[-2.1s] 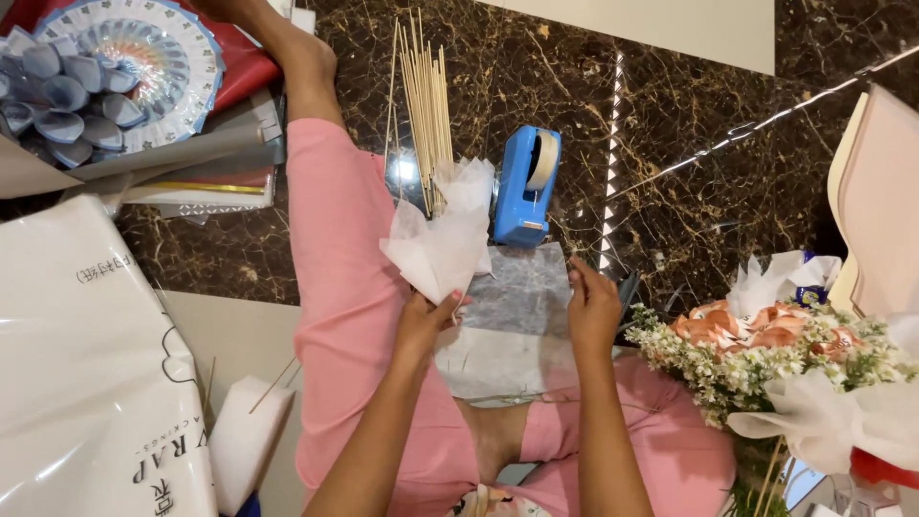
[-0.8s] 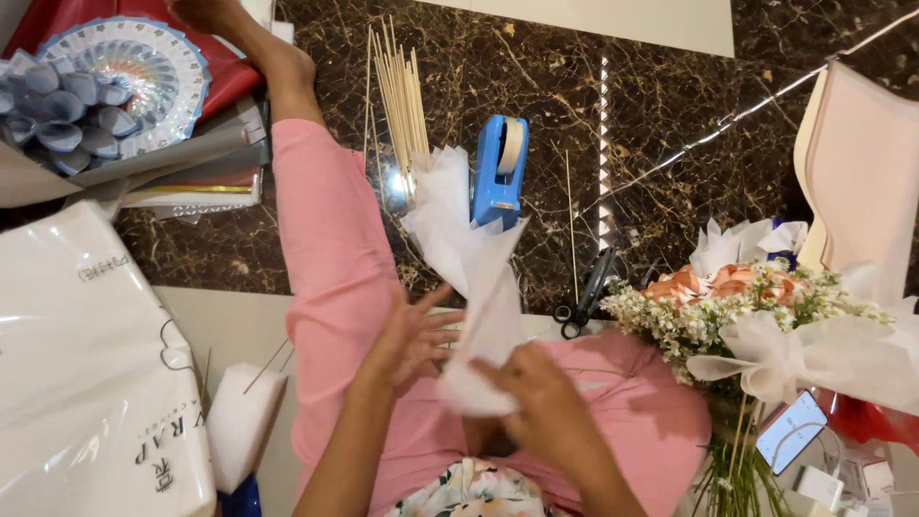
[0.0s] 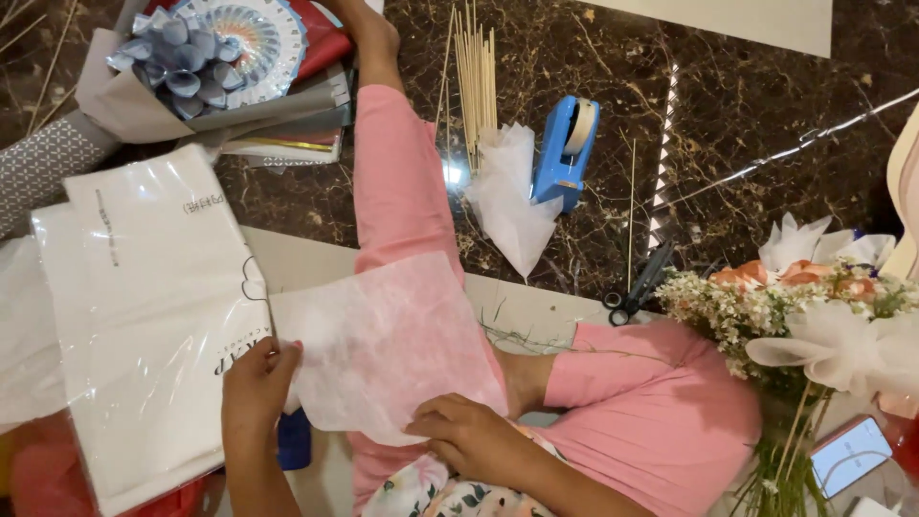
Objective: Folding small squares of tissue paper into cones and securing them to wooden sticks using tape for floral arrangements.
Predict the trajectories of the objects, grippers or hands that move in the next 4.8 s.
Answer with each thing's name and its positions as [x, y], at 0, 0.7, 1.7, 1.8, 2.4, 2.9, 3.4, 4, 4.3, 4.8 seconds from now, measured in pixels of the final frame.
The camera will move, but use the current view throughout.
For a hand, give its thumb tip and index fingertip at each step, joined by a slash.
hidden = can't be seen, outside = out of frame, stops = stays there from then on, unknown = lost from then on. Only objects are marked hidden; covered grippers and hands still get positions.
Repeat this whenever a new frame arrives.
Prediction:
white tissue paper square: [388, 345] [392, 341] [396, 338] [397, 339] [400, 340] [402, 340] [414, 328] [612, 332] [643, 349] [627, 329]
left hand: [294, 351]/[297, 359] [339, 340]/[333, 334] [339, 327]/[335, 318] [342, 330]/[331, 322] [361, 348]/[359, 348] [358, 354]/[358, 343] [370, 347]/[368, 347] [394, 224]/[386, 201] [391, 150]/[388, 153] [496, 186]/[486, 179]
right hand: [436, 446]/[412, 434] [445, 369]/[449, 377] [462, 386]/[470, 356] [464, 388]/[472, 359] [462, 398]/[479, 354] [461, 409]/[480, 349] [398, 391]/[397, 381] [641, 347]/[646, 331] [686, 387]/[688, 373] [675, 366]/[681, 351]

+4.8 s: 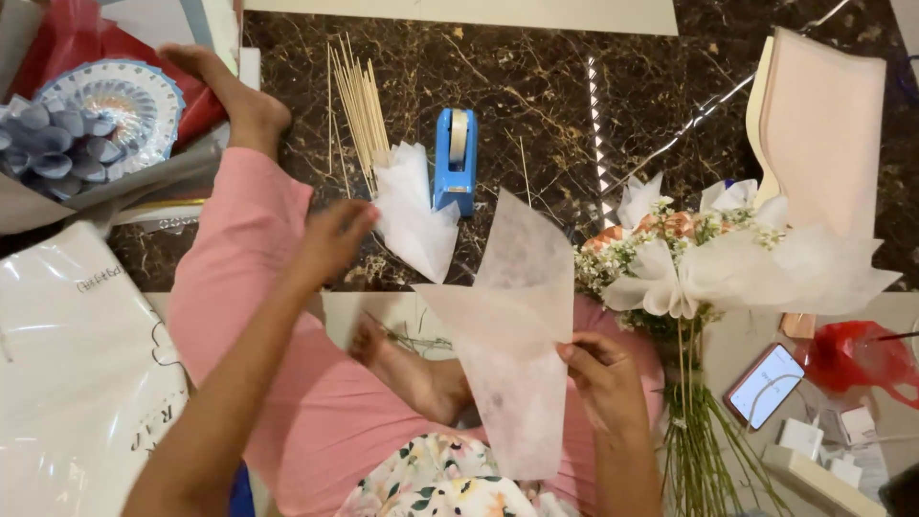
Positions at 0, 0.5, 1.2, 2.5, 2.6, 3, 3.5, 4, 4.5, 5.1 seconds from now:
white tissue paper square: [514, 327] [478, 331] [490, 332] [474, 318] [474, 318] [475, 308] [474, 374] [475, 384] [463, 410] [447, 383]
left hand: [371, 214]/[369, 209] [399, 337]/[461, 315] [439, 325]/[442, 322] [471, 353]/[472, 335] [472, 353]/[475, 334] [449, 331]/[459, 322] [419, 415]/[408, 289] [442, 380]/[449, 360] [427, 383]/[443, 372] [409, 346]/[436, 337]
right hand: [568, 354]/[571, 339] [516, 322]/[521, 312] [542, 339]/[540, 329] [510, 381]/[500, 375] [510, 378]/[499, 373] [512, 363]/[511, 352] [550, 376]/[547, 359] [553, 370]/[550, 355] [555, 373]/[548, 362] [528, 362]/[527, 351]

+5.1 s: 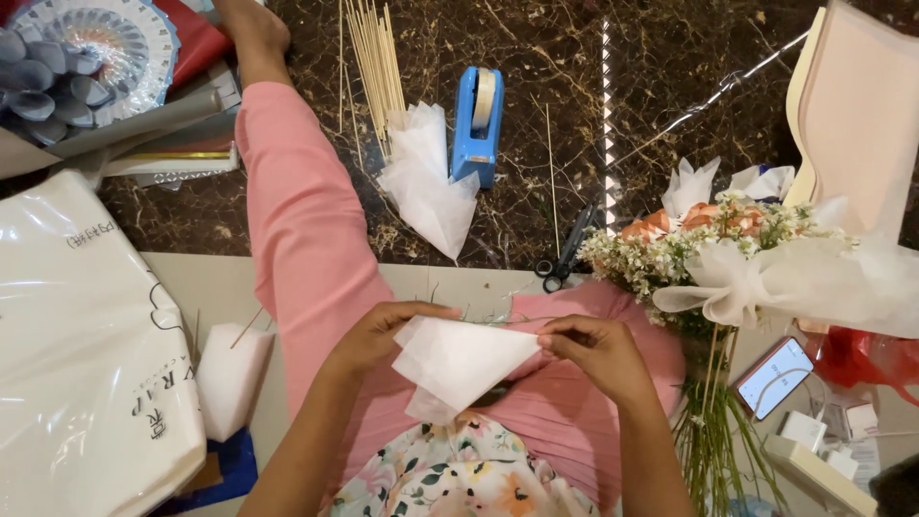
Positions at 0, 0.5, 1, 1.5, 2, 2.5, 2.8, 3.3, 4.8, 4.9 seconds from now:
white tissue paper square: [459, 362] [455, 313] [450, 325] [446, 321] [440, 390] [439, 394] [435, 398] [404, 356] [408, 335] [409, 326]
left hand: [420, 322]/[448, 314] [421, 334]/[437, 302] [444, 311]/[434, 317] [417, 297]/[418, 297] [491, 368]/[499, 357] [497, 364]/[503, 363] [500, 371]/[501, 371] [491, 356]/[498, 348] [489, 365]/[495, 362] [483, 367]/[491, 356]
right hand: [544, 344]/[543, 332] [531, 325]/[533, 314] [519, 351]/[519, 336] [519, 344]/[518, 329] [513, 364]/[504, 356] [531, 361]/[519, 356] [525, 360]/[518, 359] [515, 350]/[516, 336] [513, 368]/[506, 371] [509, 361]/[504, 365]

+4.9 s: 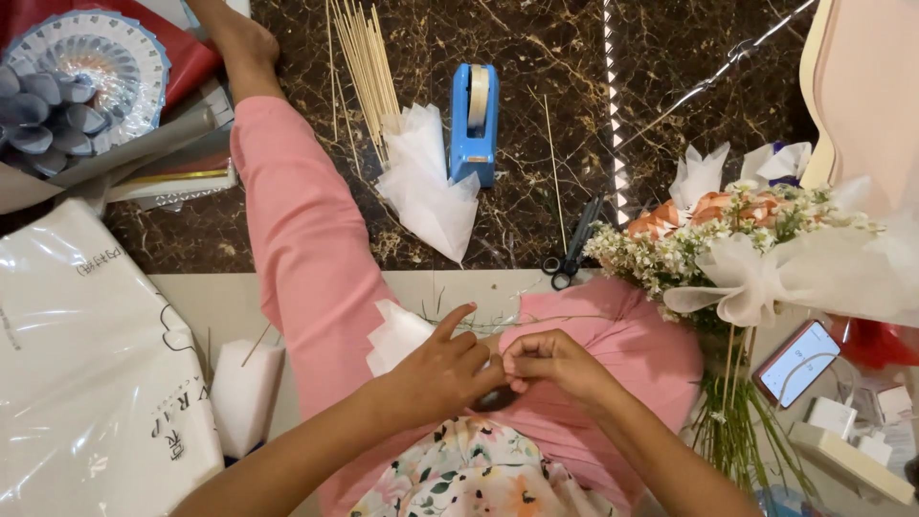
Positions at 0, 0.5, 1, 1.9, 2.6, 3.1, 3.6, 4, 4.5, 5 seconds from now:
white tissue paper square: [405, 339] [421, 316] [401, 239] [433, 229] [432, 234] stops
left hand: [482, 377]/[489, 367] [485, 283]/[483, 275] [470, 233]/[472, 230] [462, 187]/[464, 185] stops
right hand: [510, 368]/[505, 373] [495, 268]/[490, 266] [494, 240]/[484, 241] [492, 161]/[489, 159] [485, 192]/[504, 182] [484, 192]/[493, 179] [484, 192]/[493, 179] [500, 192]/[505, 186] [487, 191]/[490, 189] [483, 186]/[505, 182]

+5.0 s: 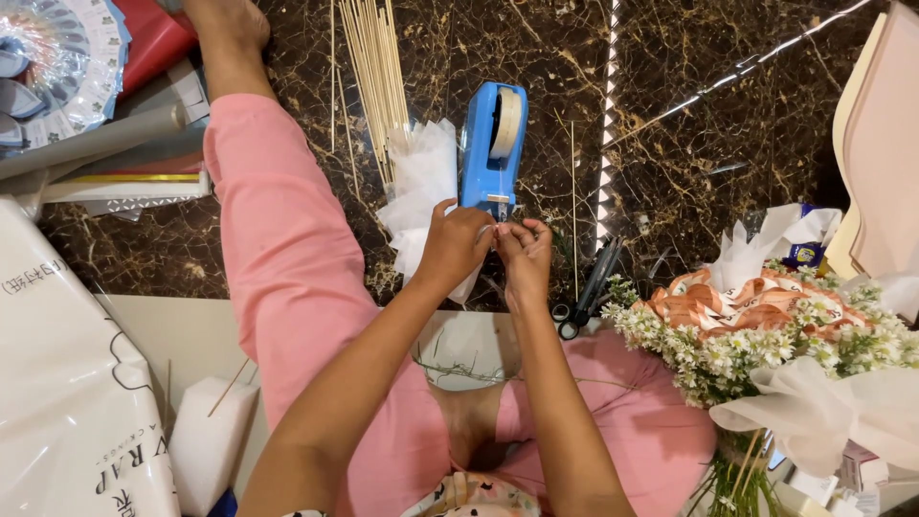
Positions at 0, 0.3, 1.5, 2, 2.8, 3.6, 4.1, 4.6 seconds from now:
white tissue paper square: [447, 277] [447, 281] [483, 401] [505, 500] outside outside outside [431, 510]
left hand: [490, 230]/[493, 228] [485, 233]/[488, 231] [527, 346]/[528, 337] [547, 461]/[552, 453] [558, 501]/[563, 505] outside outside [572, 516]/[581, 503]
right hand: [504, 224]/[528, 220] [504, 213]/[528, 215] [542, 333]/[541, 330] [566, 478]/[557, 478] outside outside/[603, 507] [565, 486]/[571, 465] [575, 471]/[579, 452]

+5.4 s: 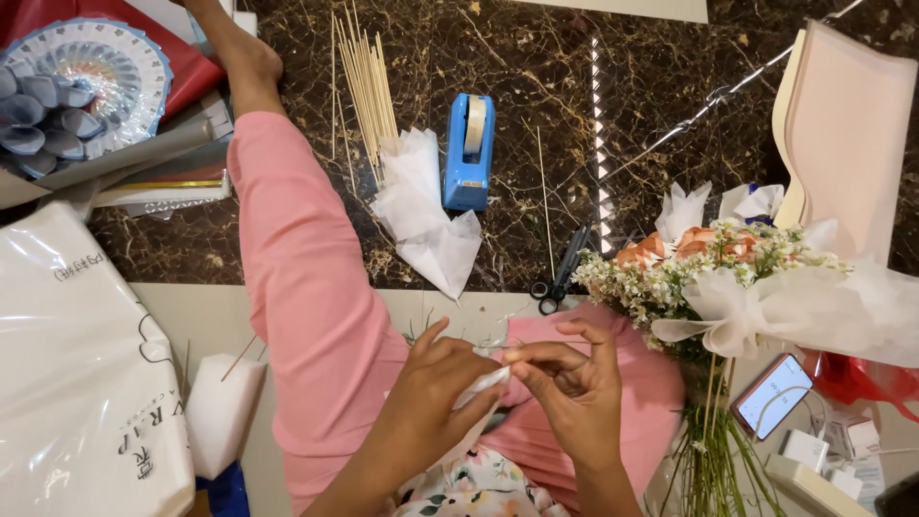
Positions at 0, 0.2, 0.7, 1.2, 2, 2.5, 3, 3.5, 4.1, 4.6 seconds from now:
white tissue paper square: [471, 402] [467, 380] [442, 335] [430, 333] [424, 302] [379, 282] [273, 196] [277, 197] [160, 212] [226, 229]
left hand: [497, 395]/[499, 370] [487, 376]/[494, 356] [439, 357]/[436, 342] [480, 393]/[470, 377] [418, 313]/[424, 321] [429, 324]/[416, 308] [320, 233]/[310, 223] [315, 237]/[313, 227] [202, 245]/[197, 239] [245, 260]/[244, 250]
right hand: [519, 374]/[559, 326] [521, 362]/[563, 310] [527, 349]/[529, 333] [508, 347]/[516, 329] [467, 354]/[476, 344] [430, 329]/[438, 321] [408, 269]/[395, 249] [381, 196]/[393, 183] [394, 200]/[395, 185] [382, 174]/[379, 167]

